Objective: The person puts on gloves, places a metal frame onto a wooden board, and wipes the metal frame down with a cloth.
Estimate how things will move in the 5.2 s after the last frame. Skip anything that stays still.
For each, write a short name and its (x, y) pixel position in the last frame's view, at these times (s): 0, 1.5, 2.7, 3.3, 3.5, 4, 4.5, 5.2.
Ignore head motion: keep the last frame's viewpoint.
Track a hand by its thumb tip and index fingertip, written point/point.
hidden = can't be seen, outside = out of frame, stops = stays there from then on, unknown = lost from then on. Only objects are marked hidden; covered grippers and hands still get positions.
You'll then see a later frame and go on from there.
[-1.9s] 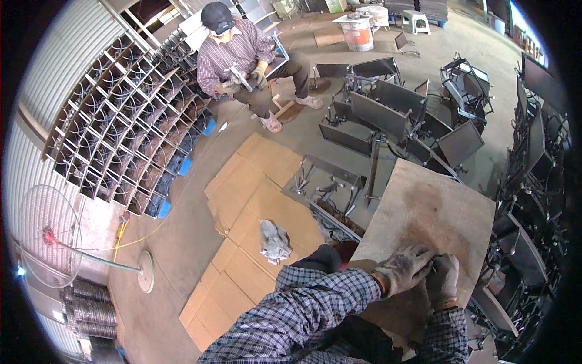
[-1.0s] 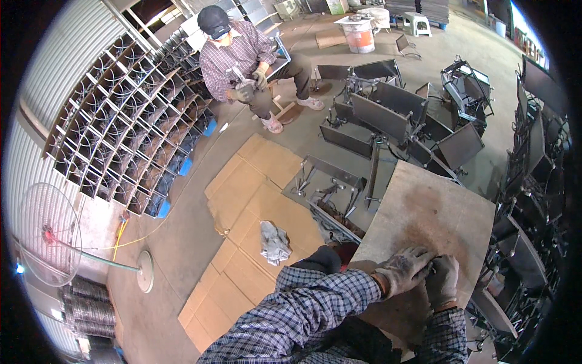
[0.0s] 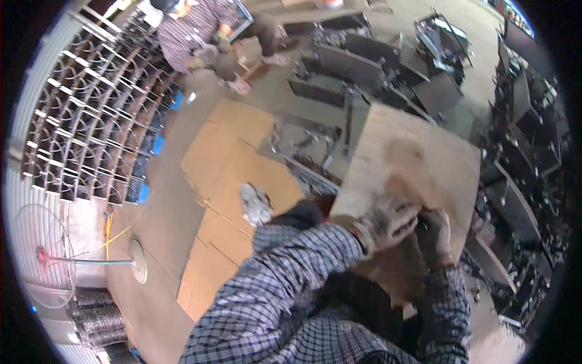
metal shelf frame with bow ornaments: (314, 175) (314, 175) (304, 182) (287, 117) (375, 158) (413, 218) (406, 224) (400, 219)
left hand: (414, 227)/(420, 210) (288, 238)/(287, 237) (286, 182)/(281, 178) (278, 127)/(283, 126) (358, 158)/(359, 155) (408, 220)/(415, 220) (394, 253)/(399, 249) (332, 178)/(335, 174)
right hand: (420, 223)/(420, 219) (385, 199)/(384, 182) (385, 200)/(388, 185) (437, 249)/(438, 236) (472, 265)/(469, 254) (450, 258)/(450, 248) (438, 262)/(439, 252) (443, 258)/(439, 255)

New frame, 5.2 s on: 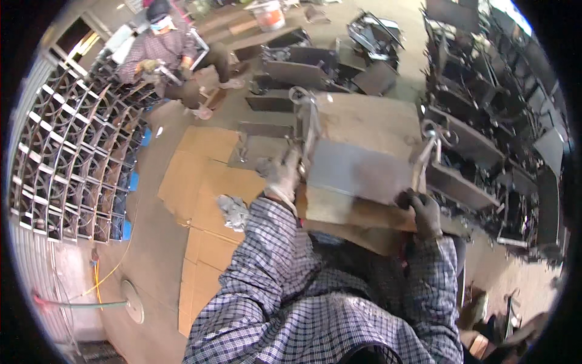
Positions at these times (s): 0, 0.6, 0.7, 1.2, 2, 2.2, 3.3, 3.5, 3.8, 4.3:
metal shelf frame with bow ornaments: (360, 173) (363, 182) stops
left hand: (295, 155)/(297, 154) (327, 170)/(322, 178) (327, 170)/(322, 177) (327, 173)/(323, 176) (325, 173)/(316, 173) stops
right hand: (411, 195)/(408, 197) (418, 181)/(416, 186) (417, 180)/(413, 186) (424, 179)/(415, 182) stops

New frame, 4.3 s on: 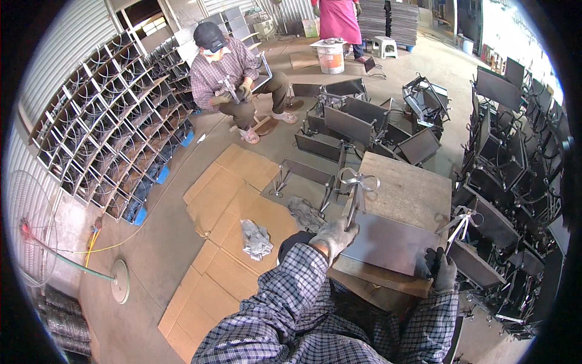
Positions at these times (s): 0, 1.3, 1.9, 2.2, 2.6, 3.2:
metal shelf frame with bow ornaments: (391, 244) (391, 244) (391, 244) (391, 242) (389, 247) (378, 241)
left hand: (358, 227)/(349, 227) (357, 227)/(349, 227) (358, 228)/(350, 230) (357, 225)/(348, 226) (360, 231)/(355, 224) (335, 222)/(332, 219)
right hand: (443, 248)/(434, 249) (442, 250)/(434, 250) (443, 250)/(435, 250) (441, 249)/(435, 247) (443, 256)/(437, 253) (418, 257)/(420, 260)

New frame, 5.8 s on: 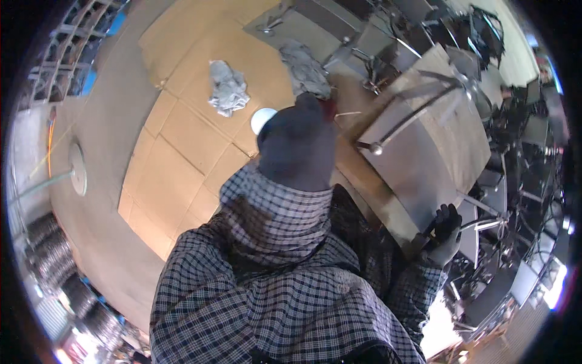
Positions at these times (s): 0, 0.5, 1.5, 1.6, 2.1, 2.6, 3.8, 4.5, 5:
metal shelf frame with bow ornaments: (411, 166) (402, 156) (410, 161) (413, 166) (405, 153) (413, 165) (404, 155) stops
light grey wiping cloth: (227, 88) (227, 88) (227, 88) (229, 80) (220, 76) outside (436, 201) (441, 199) (434, 193)
left hand: (311, 152)/(302, 155) (347, 124)/(339, 123) (250, 124)/(243, 115) (248, 118)/(243, 112) (228, 102)/(220, 96) (135, 46)/(173, 29) (415, 63)/(418, 62) (419, 61)/(421, 60) (418, 62)/(421, 65)
right hand: (458, 214)/(449, 201) (434, 217)/(445, 213) (455, 218)/(445, 213) (458, 226)/(447, 219) (454, 222)/(444, 213) (449, 259)/(460, 249) (418, 174)/(423, 166) (418, 172)/(419, 170) (410, 168)/(415, 171)

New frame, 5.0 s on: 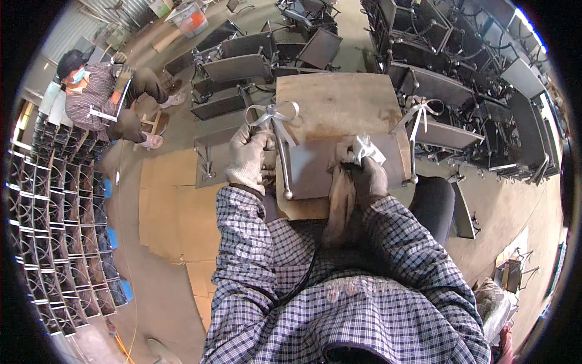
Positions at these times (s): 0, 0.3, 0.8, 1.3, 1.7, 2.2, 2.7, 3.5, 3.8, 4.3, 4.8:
left hand: (266, 125)/(268, 125) (260, 141)/(261, 140) (248, 178)/(252, 175) (263, 140)/(267, 142) (272, 152)/(269, 155) (262, 158)/(263, 153) (262, 158)/(263, 155) (257, 160)/(260, 154) (260, 160)/(262, 151) (255, 160)/(256, 150) (247, 155)/(256, 151)

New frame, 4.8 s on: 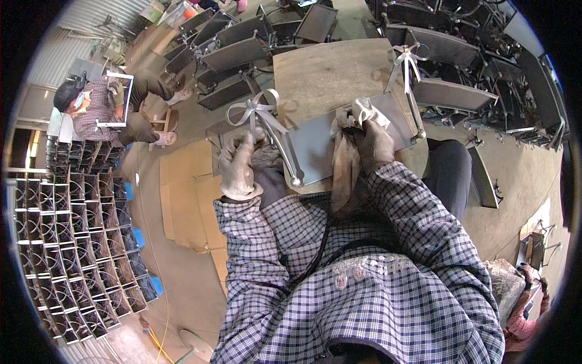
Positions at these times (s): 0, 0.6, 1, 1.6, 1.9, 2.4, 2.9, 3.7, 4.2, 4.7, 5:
metal shelf frame with bow ornaments: (333, 144) (331, 144) (341, 140) (334, 140) (330, 141) (330, 131) (333, 128) (342, 127) stops
light grey wiping cloth: (351, 137) (350, 138) (354, 141) (343, 139) (342, 143) (387, 153) (406, 120) (432, 145) (392, 171) (369, 173) (370, 173)
left hand: (246, 138)/(255, 132) (252, 136)/(256, 135) (250, 140)/(252, 135) (274, 138)/(254, 124) (283, 151)/(243, 134) (273, 136)/(264, 140) (276, 124)/(279, 128) (274, 123)/(280, 127) (277, 120)/(265, 106) (277, 102)/(281, 101) (278, 104)/(285, 106)
right hand: (353, 125)/(357, 122) (349, 130)/(359, 126) (350, 128)/(351, 125) (348, 132)/(352, 130) (345, 137)/(353, 133) (401, 153)/(401, 139) (424, 94)/(421, 88) (461, 133)/(435, 107) (403, 160)/(391, 137) (374, 155)/(376, 144) (375, 156)/(379, 147)

